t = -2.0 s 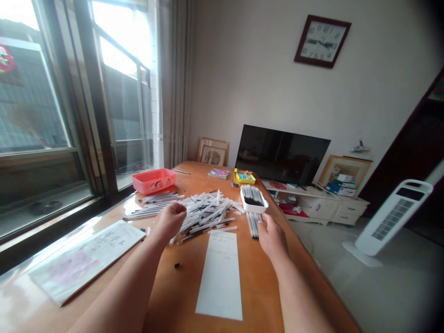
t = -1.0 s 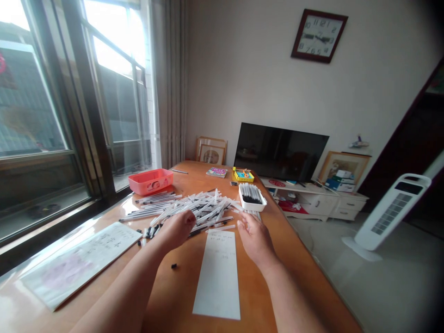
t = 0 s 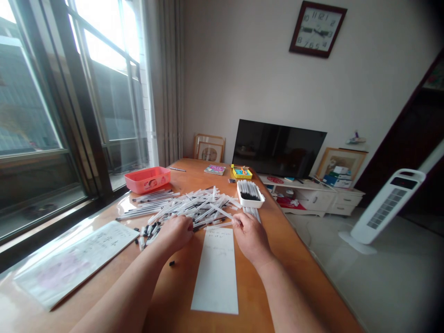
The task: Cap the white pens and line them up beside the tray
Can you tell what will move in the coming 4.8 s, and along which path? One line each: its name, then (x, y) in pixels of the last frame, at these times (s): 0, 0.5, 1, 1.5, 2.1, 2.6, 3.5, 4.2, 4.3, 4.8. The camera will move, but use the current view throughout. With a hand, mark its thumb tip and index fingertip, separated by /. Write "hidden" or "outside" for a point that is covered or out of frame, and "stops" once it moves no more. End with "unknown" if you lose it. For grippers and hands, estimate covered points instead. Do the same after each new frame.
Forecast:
white pen: (225, 215) (224, 214) (223, 213) (205, 229) (205, 228) (205, 228) (220, 218) stops
left hand: (189, 233)/(190, 234) (189, 233)/(188, 237) (191, 210)/(191, 207) (185, 203)/(181, 205) (190, 205)/(185, 208) (191, 205)/(186, 208) (185, 222)/(187, 224) (191, 225)/(191, 228) stops
right hand: (237, 220)/(233, 222) (237, 221)/(233, 222) (230, 225)/(227, 225) (218, 245)/(214, 248) (218, 244)/(216, 247) (219, 244)/(217, 246) (225, 230)/(223, 231) stops

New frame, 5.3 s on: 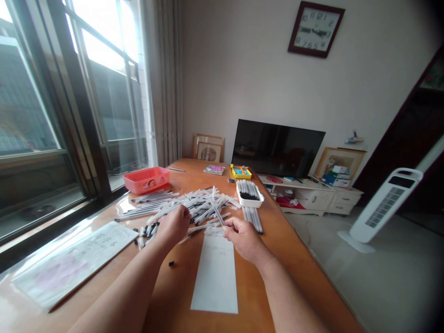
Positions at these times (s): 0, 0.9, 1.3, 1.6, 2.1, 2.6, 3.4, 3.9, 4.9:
white pen: (220, 217) (208, 225) (207, 223) (207, 222) (206, 222) (208, 218) (203, 214) (217, 219) (206, 217)
left hand: (191, 216)/(189, 217) (194, 205)/(191, 205) (196, 205)/(192, 206) (196, 205)/(193, 206) (195, 205)/(191, 207) (195, 205)/(193, 206) (189, 199)/(189, 203) (187, 211)/(185, 208) (187, 207)/(185, 204)
right hand: (225, 229)/(223, 231) (218, 239)/(216, 240) (218, 238)/(215, 239) (219, 238)/(215, 239) (217, 238)/(214, 238) (221, 231)/(218, 234) (219, 225)/(216, 232) (224, 224)/(223, 230) (219, 227)/(217, 232)

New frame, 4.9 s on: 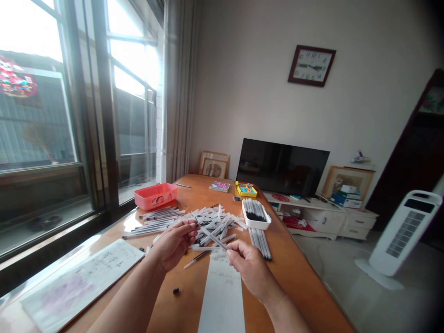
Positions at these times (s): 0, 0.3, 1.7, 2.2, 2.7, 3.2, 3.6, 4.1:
left hand: (197, 228)/(195, 224) (197, 228)/(196, 224) (200, 225)/(199, 229) (199, 224)/(202, 221) (201, 224)/(205, 220) (203, 227)/(206, 222) (201, 222)/(204, 227) (201, 223)/(202, 226)
right hand: (229, 251)/(227, 256) (227, 250)/(225, 256) (226, 247)/(225, 252) (231, 241)/(227, 256) (234, 238)/(228, 258) (231, 241)/(230, 252) (235, 238)/(230, 255) (229, 243)/(229, 247)

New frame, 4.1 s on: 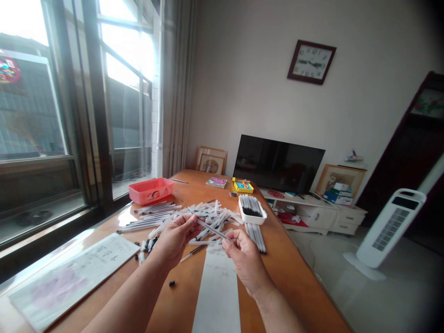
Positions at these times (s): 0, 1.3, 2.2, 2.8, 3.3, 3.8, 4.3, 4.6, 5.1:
white pen: (214, 230) (218, 231) (162, 217) (164, 220) (166, 221) (165, 222) stops
small black pen cap: (172, 283) (172, 283) hidden hidden (205, 264) (177, 288) stops
translucent empty pen barrel: hidden hidden (223, 247) (223, 247) (212, 246) (200, 246) (187, 245) (187, 258) (187, 258)
left hand: (198, 217)/(198, 221) (202, 220)/(203, 220) (181, 211)/(180, 212) (184, 212)/(182, 212) (186, 216)/(182, 215) (181, 217)/(177, 219) stops
right hand: (226, 237)/(225, 241) (233, 232)/(228, 249) (175, 303)/(162, 285) (201, 268)/(190, 263) (218, 253)/(210, 244) (231, 246)/(226, 244) (217, 246)/(210, 245) (226, 236)/(223, 236) (216, 238)/(220, 240)

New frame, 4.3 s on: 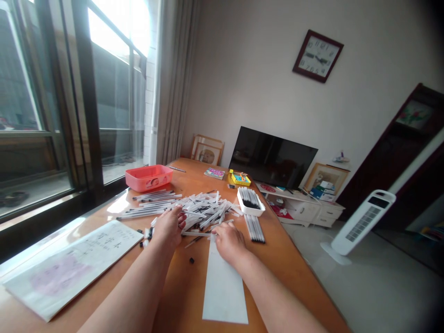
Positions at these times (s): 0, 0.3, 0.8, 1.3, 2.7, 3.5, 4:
white pen: (167, 212) (167, 212) (167, 211) (170, 210) (214, 226) (214, 223) (217, 221)
translucent empty pen barrel: (196, 234) (198, 247) stops
left hand: (184, 205)/(180, 208) (185, 205)/(179, 209) (185, 205)/(181, 208) (187, 206)/(182, 208) (207, 209)/(203, 207) (208, 208)/(202, 212) (209, 208)/(203, 210)
right hand: (221, 235)/(213, 233) (229, 226)/(226, 226) (219, 227)/(223, 229) (223, 236)/(222, 229) (219, 235)/(217, 236) (224, 232)/(222, 234) (227, 229)/(227, 226)

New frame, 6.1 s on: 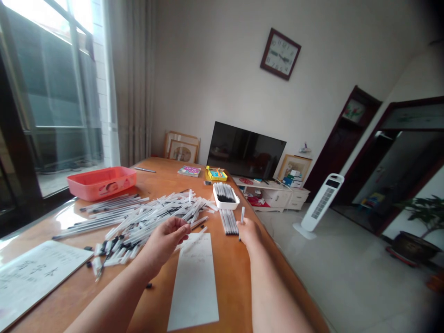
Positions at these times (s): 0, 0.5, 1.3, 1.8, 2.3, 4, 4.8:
left hand: (193, 225)/(188, 229) (190, 224)/(185, 228) (181, 217)/(174, 222) (176, 215)/(170, 220) (160, 210)/(155, 215) (169, 225)/(168, 218) (140, 215)/(135, 210)

